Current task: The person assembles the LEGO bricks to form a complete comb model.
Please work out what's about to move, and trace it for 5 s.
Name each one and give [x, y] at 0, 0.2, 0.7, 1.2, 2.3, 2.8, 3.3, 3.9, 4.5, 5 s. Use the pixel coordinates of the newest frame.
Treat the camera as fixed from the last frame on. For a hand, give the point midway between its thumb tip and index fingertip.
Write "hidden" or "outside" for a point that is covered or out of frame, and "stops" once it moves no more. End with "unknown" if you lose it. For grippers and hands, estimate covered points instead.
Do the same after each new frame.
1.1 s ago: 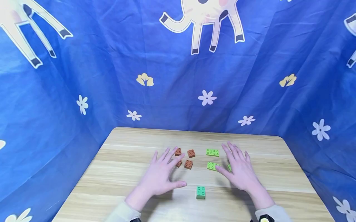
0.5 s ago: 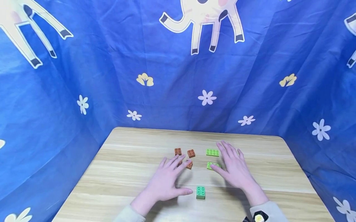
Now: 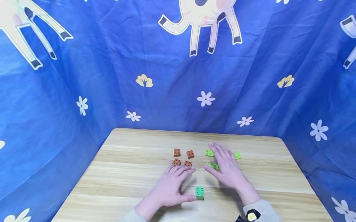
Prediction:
brown square LEGO brick: [188, 164] [188, 164] [188, 164] [188, 164] [188, 164] [187, 165] [187, 164] [189, 163] [192, 164] [197, 168]
left hand: [187, 183] [188, 186] [191, 191] [193, 193] stops
right hand: [198, 156] [196, 156] [190, 160] [186, 162] [178, 165] [178, 165] [177, 165] [178, 163] [182, 165] [187, 169]

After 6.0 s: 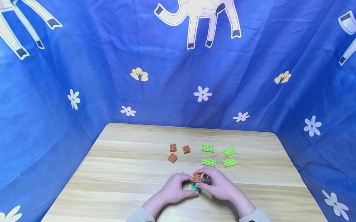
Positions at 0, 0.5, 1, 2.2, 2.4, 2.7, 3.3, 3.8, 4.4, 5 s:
brown square LEGO brick: [196, 178] [196, 183] stops
right hand: [186, 181] [185, 186] [185, 187] [183, 186] [182, 186] [182, 187] [182, 187] [182, 188] [182, 188] [187, 186]

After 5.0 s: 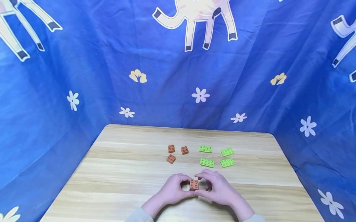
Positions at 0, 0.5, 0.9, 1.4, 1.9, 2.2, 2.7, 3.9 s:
right hand: [185, 186] [200, 169] [200, 163] [199, 164] [199, 163] [200, 159] [199, 159] [194, 169]

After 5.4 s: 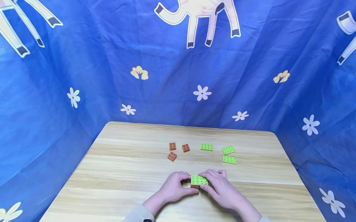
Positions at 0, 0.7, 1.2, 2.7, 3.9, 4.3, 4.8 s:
left hand: [189, 188] [189, 186] [188, 183] [189, 184] [185, 181] [176, 166] [167, 159]

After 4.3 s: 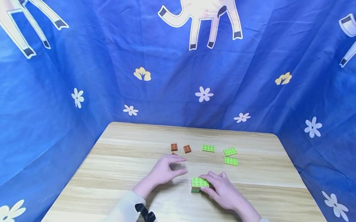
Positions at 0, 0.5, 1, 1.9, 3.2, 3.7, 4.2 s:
brown square LEGO brick: [174, 157] [174, 157] [173, 158] [175, 158] [196, 178] stops
left hand: [177, 166] [169, 160] [167, 158] [168, 159] [191, 181] stops

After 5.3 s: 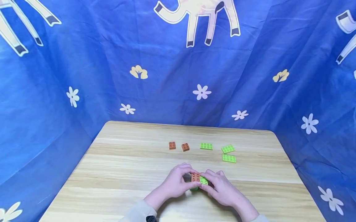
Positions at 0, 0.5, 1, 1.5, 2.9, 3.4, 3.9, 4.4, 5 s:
lime green LEGO plate: [229, 158] [229, 158] [229, 158] [229, 158] [230, 159] [230, 154] [225, 154] [216, 158] [207, 165]
right hand: [189, 182] [190, 182] [200, 174] [214, 163] [221, 158] [222, 155] [216, 155] [208, 158] [198, 166]

